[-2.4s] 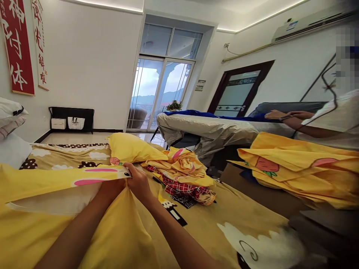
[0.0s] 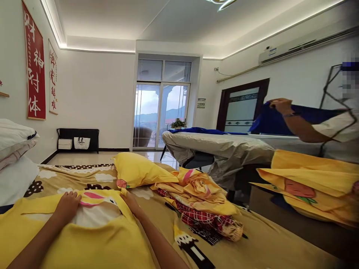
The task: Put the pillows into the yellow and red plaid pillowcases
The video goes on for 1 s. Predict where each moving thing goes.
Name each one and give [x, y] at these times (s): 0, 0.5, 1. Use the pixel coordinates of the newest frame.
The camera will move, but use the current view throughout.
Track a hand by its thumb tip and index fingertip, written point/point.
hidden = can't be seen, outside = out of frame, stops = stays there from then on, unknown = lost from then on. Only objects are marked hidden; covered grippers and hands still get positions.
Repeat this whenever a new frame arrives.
pillow in yellow rabbit pillowcase: [79, 232] [78, 224] [85, 222]
left hand: [73, 201]/[77, 198] [53, 208]/[59, 211] [44, 221]/[49, 224]

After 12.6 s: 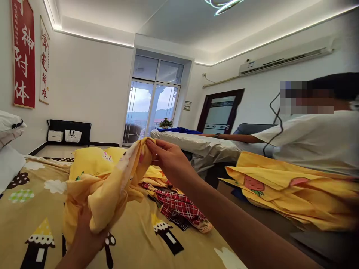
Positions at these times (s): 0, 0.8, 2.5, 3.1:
yellow carrot-print pillowcase: [109, 191] [98, 208] [79, 214] [50, 250]
right hand: [146, 140]/[143, 144] [124, 150]/[122, 158] [118, 123]/[121, 131] [74, 206]/[74, 198]

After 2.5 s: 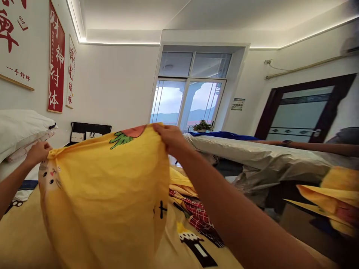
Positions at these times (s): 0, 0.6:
yellow carrot-print pillowcase: [107, 198] [88, 216]
left hand: [60, 144]/[58, 145] [89, 123]/[84, 129]
right hand: [142, 126]/[145, 133] [103, 191]/[102, 187]

